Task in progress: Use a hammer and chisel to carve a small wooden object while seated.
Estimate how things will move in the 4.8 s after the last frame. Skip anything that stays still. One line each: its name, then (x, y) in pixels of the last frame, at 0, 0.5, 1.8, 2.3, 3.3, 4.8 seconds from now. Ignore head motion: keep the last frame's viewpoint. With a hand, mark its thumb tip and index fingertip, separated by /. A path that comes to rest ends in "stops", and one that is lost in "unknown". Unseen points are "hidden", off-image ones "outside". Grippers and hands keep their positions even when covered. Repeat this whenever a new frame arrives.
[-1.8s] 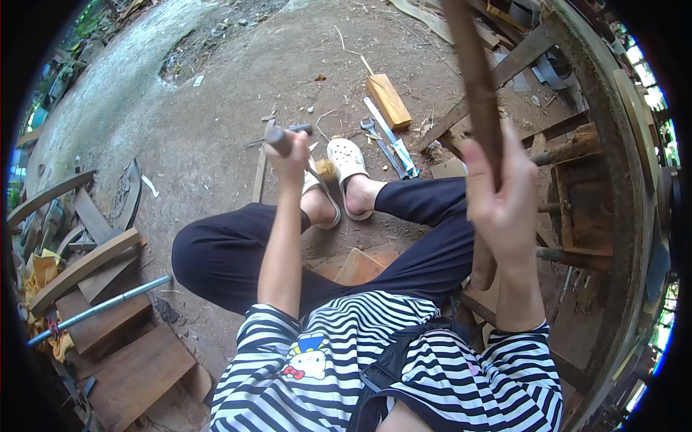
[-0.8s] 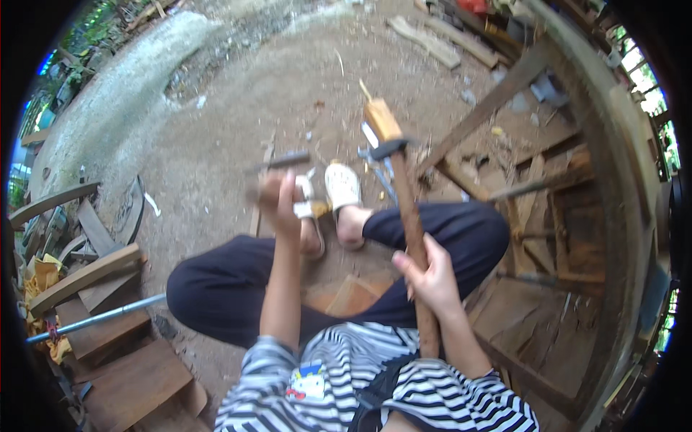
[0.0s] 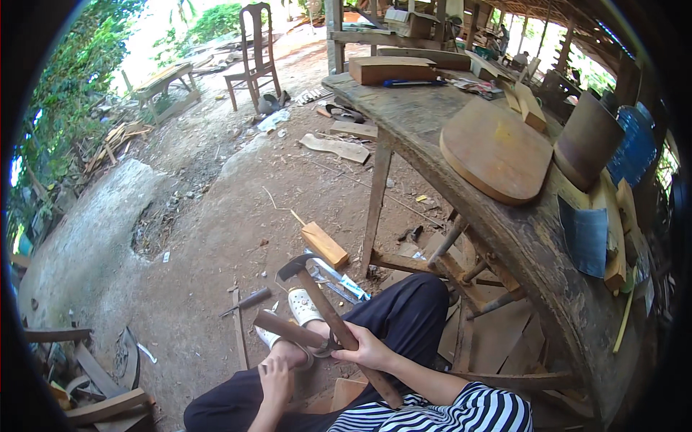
claw hammer with wooden handle: (335, 322) (355, 330) (357, 340) (364, 341) (387, 333) (375, 337)
chisel with wooden handle: (303, 336) (320, 331) (319, 345) (327, 342) (358, 323) (343, 334)
small yellowish wooden workpiece: (287, 330) (287, 330) (287, 330) (287, 330) (282, 309) (292, 330)
left hand: (290, 370)/(282, 360) (282, 344)/(291, 338) (267, 374)/(273, 371) outside (271, 299)/(258, 294) (284, 332)/(274, 322)
right hand: (331, 354)/(330, 333) (346, 360)/(347, 341) (351, 371)/(353, 353) (355, 369)/(361, 356) (375, 354)/(383, 342) (367, 360)/(371, 348)

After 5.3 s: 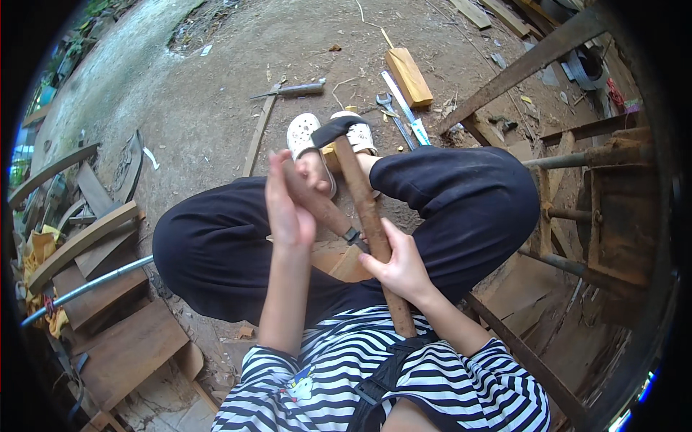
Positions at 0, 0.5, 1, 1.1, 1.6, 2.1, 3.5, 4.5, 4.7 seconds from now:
claw hammer with wooden handle: (370, 219) (442, 165) (435, 172) (435, 172) (435, 172) (434, 171) (441, 160) (458, 135) (405, 161)
chisel with wooden handle: (327, 213) (267, 117) (309, 101) (308, 100) (320, 109) (321, 101) (318, 112) (334, 113) (336, 113)
left hand: (263, 155)/(290, 154) (233, 61)/(233, 69) (307, 55)/(301, 68) (306, 55)/(299, 68) (316, 68)/(319, 87) (319, 45)/(318, 66) (332, 88)/(334, 99) (353, 93)/(346, 104) (359, 95)/(348, 103)
right hand: (361, 255)/(366, 233) (415, 200)/(425, 187) (412, 201)/(423, 190) (413, 201)/(423, 190) (414, 200)/(424, 189) (413, 201)/(424, 188) (421, 195)/(431, 184) (442, 198)/(454, 179) (415, 206)/(422, 188)

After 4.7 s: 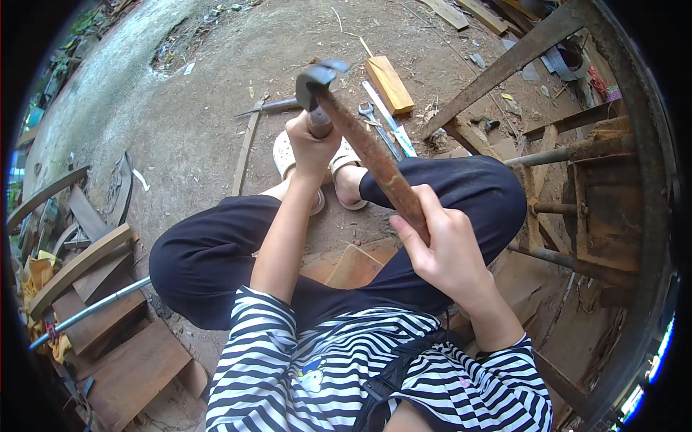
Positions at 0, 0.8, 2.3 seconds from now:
claw hammer with wooden handle: (387, 175) (407, 161) (558, 172)
chisel with wooden handle: (319, 130) (302, 124) (82, 326)
left hand: (340, 111)/(330, 119) (316, 101)/(314, 113) (77, 272)/(77, 285)
right hand: (399, 217)/(405, 200) (410, 203)/(422, 188) (532, 216)/(531, 212)

